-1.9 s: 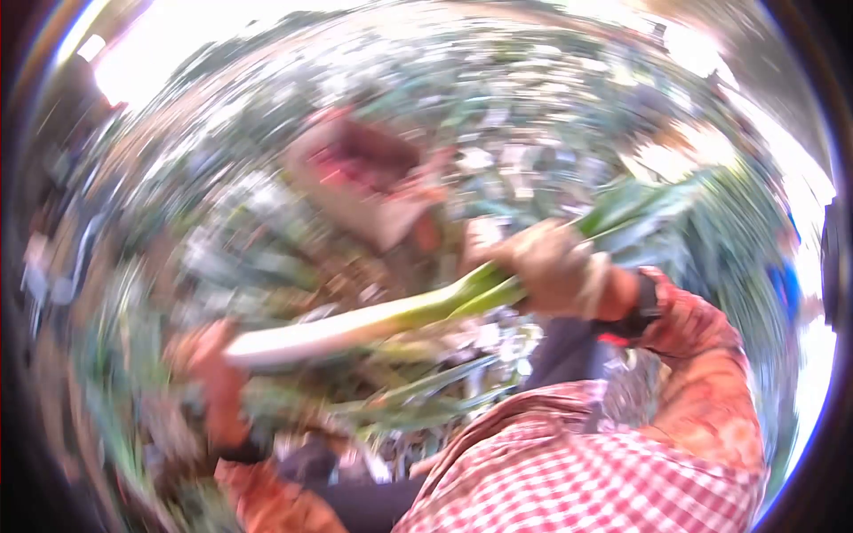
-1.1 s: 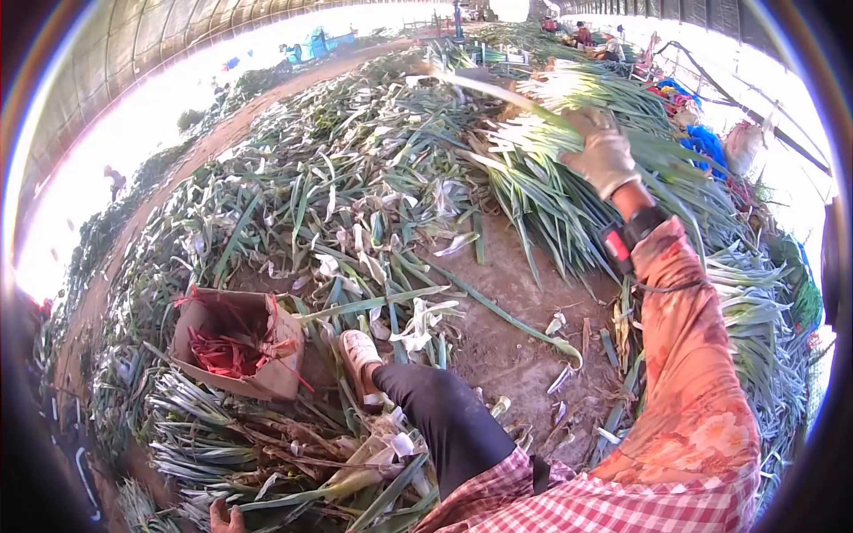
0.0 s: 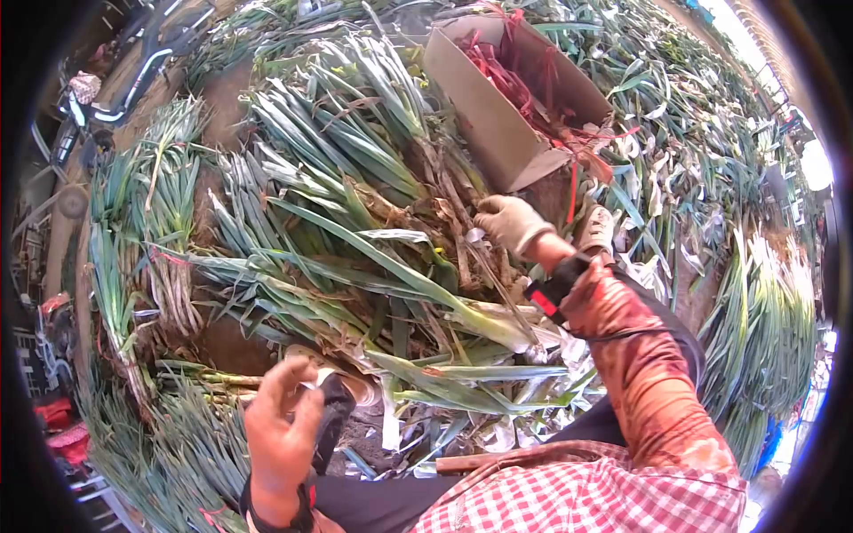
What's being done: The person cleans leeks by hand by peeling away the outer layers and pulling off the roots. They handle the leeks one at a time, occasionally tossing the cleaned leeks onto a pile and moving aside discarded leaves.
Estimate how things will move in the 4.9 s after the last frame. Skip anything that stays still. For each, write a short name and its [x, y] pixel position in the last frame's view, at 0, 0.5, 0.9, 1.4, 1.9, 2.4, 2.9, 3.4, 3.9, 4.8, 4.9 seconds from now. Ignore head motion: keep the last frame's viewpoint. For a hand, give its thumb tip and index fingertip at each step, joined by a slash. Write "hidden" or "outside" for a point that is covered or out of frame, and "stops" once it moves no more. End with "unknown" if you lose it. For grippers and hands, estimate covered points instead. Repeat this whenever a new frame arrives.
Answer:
large straight leek with broad leaves: [432, 153] [420, 147] [398, 147] [280, 317] [245, 291] [179, 297] [240, 309] [253, 302] [179, 286] [158, 311] [157, 306]
left hand: [317, 395]/[301, 363] [314, 406]/[303, 376] [276, 373]/[267, 350] [167, 307]/[180, 270] [164, 299]/[176, 253] [100, 321]/[96, 300] [162, 326]/[174, 291] [183, 319]/[193, 282] [101, 312]/[111, 306] [74, 357]/[69, 321] [77, 355]/[70, 317]
right hand: [478, 217]/[482, 208] [456, 211]/[460, 203] [517, 252]/[506, 225] [483, 398]/[471, 378] [234, 368]/[244, 344] [505, 376]/[502, 352] [257, 373]/[217, 312] [245, 369]/[257, 341] [483, 376]/[490, 348] [513, 363]/[520, 343] [473, 333]/[483, 319]

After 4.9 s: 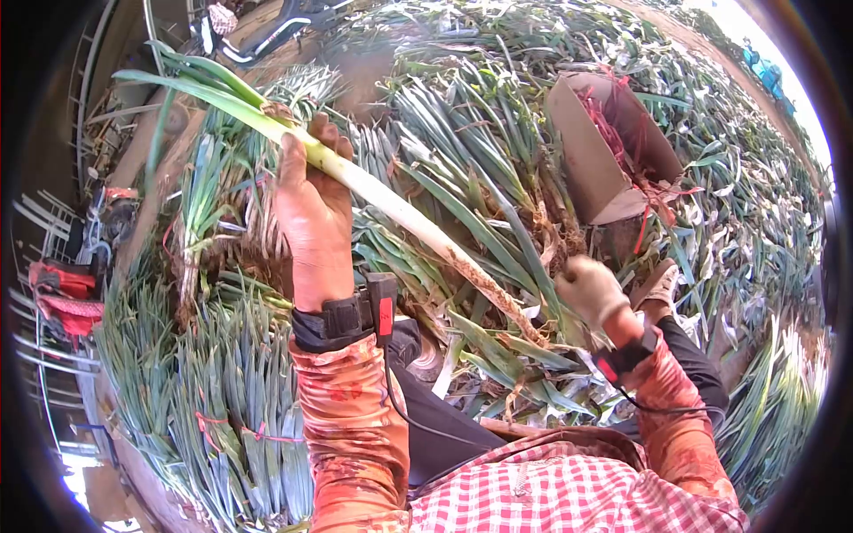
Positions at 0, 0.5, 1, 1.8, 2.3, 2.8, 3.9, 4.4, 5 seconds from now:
large straight leek with broad leaves: [341, 169] [373, 174] [327, 206] [366, 194] [370, 208] [439, 241] [380, 258] [304, 189] [516, 173]
left hand: [289, 137]/[292, 116] [329, 141]/[333, 118] [241, 171]/[268, 133] [301, 146]/[310, 129] [271, 157]/[284, 152] [304, 166]/[315, 159] [200, 204]/[211, 193] [262, 170]/[258, 152] [201, 212]/[217, 189]
right hand: [562, 283]/[569, 278] [421, 219]/[425, 212] [530, 248]/[535, 262] [441, 282]/[445, 265] [537, 365]/[539, 357] [577, 367]/[580, 360] [556, 325]/[558, 272] [581, 305]/[593, 280] [532, 261]/[530, 262]

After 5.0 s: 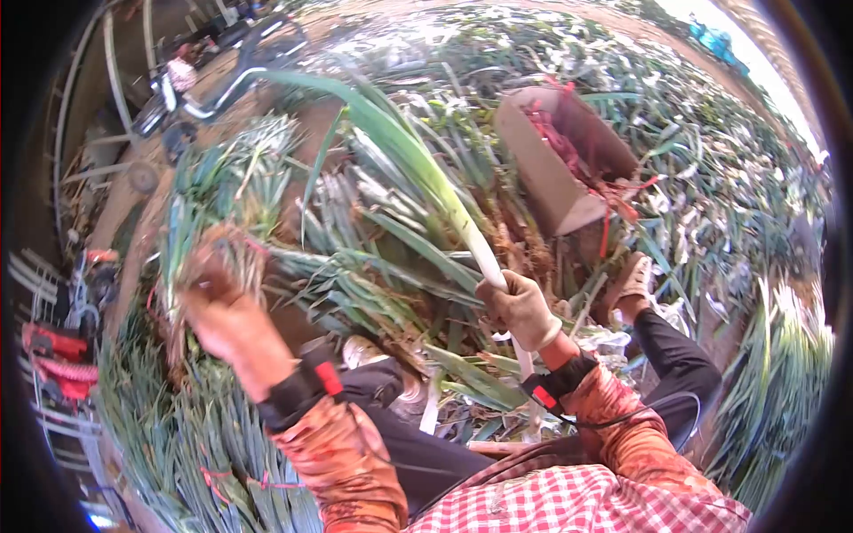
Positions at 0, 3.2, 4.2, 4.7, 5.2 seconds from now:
large straight leek with broad leaves: [453, 211] [788, 399] hidden hidden hidden
slender leek with slightly bent stalk: hidden hidden [486, 203] [490, 189] [427, 279]
left hand: [176, 285]/[186, 263] [475, 237]/[483, 224] [375, 303]/[376, 289] [373, 288]/[374, 281] [376, 242]/[394, 233]
right hand: [482, 291]/[481, 292] [743, 451]/[739, 453] [510, 263]/[520, 258] [535, 252]/[530, 255] [540, 393]/[531, 369]

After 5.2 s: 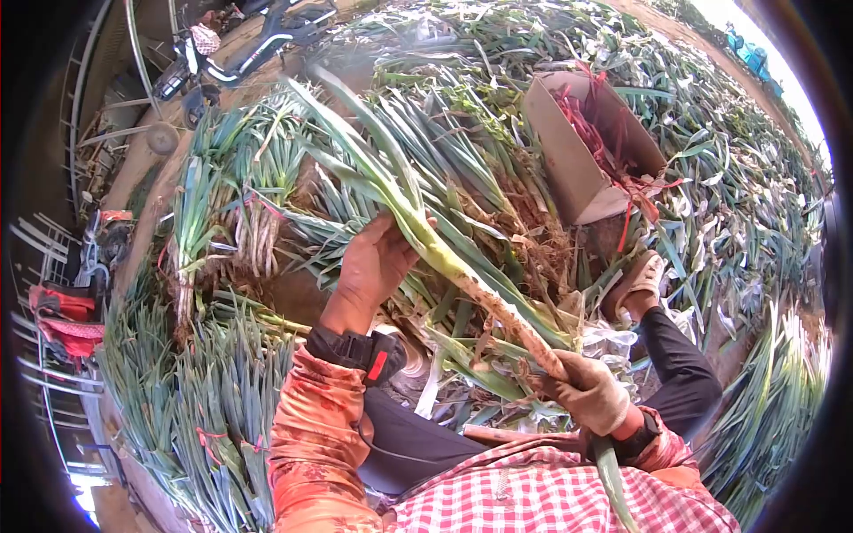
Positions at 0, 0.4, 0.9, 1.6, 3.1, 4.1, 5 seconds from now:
slender leek with slightly bent stalk: [440, 253] [421, 236] [339, 212] [385, 243] [385, 244] [365, 230] [350, 248]
left hand: [390, 210]/[411, 202] [402, 191]/[405, 178] [285, 177]/[286, 172] [342, 174]/[385, 171] [371, 202]/[377, 200] [329, 187]/[333, 188] [286, 176]/[292, 180]
right hand: [543, 384]/[537, 358] [472, 309]/[498, 246] [521, 322]/[517, 309] [366, 210]/[362, 204] [391, 257]/[397, 241] [442, 296]/[439, 285] [405, 253]/[434, 258]

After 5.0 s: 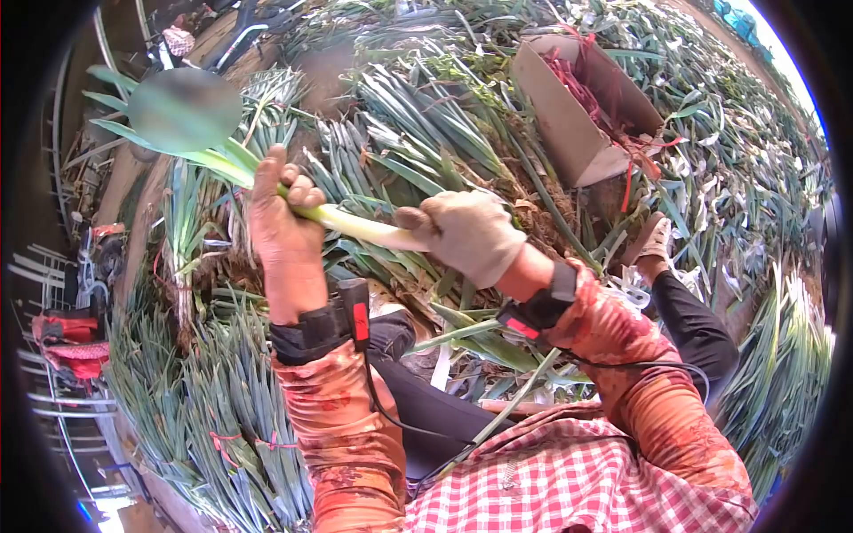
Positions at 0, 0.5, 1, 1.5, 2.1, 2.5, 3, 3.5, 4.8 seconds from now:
slender leek with slightly bent stalk: [346, 223] [353, 229] [299, 240] [323, 239] [329, 244] [342, 246] [309, 257] [346, 239] [328, 240]
left hand: [271, 152]/[278, 157] [231, 171]/[239, 182] [181, 209]/[196, 218] [193, 188]/[230, 160] [191, 200]/[240, 153] [203, 189]/[253, 152] [161, 227]/[197, 186] [216, 172]/[252, 162] [176, 217]/[218, 180]
right hand: [407, 222]/[438, 226] [601, 274]/[608, 266] [602, 309]/[601, 300] [394, 247]/[407, 239] [367, 250]/[379, 238] [397, 224]/[401, 223] [582, 252]/[586, 248] [418, 270]/[423, 256] [472, 287]/[472, 277]

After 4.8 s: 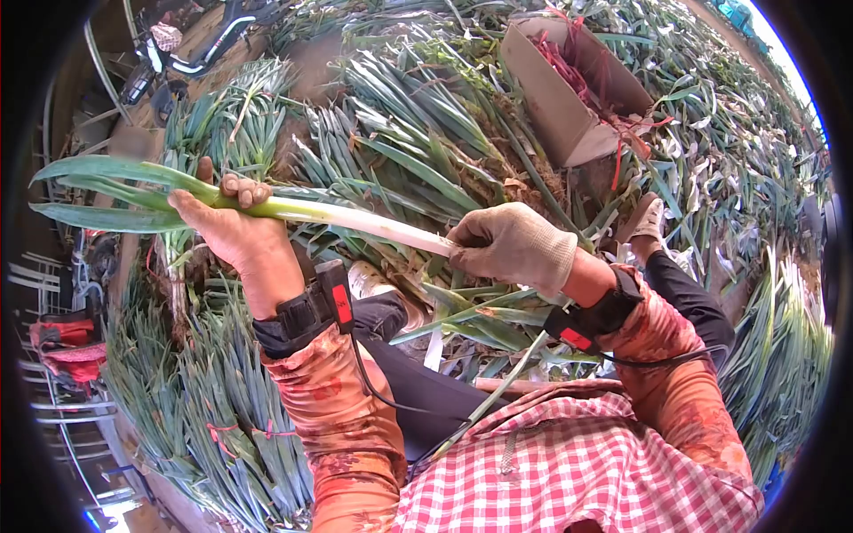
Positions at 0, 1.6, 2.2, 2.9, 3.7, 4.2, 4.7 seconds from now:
slender leek with slightly bent stalk: [313, 212] [307, 225] [356, 214] [613, 168] hidden hidden hidden
left hand: [164, 196]/[206, 159] [152, 233]/[184, 188] [240, 152]/[276, 167] [528, 168]/[520, 151] [638, 244]/[633, 244] [587, 225]/[585, 224] [430, 209]/[433, 203]
right hand: [459, 257]/[459, 248] [532, 263]/[523, 266] [408, 238]/[413, 227] [601, 245]/[595, 238] unknown

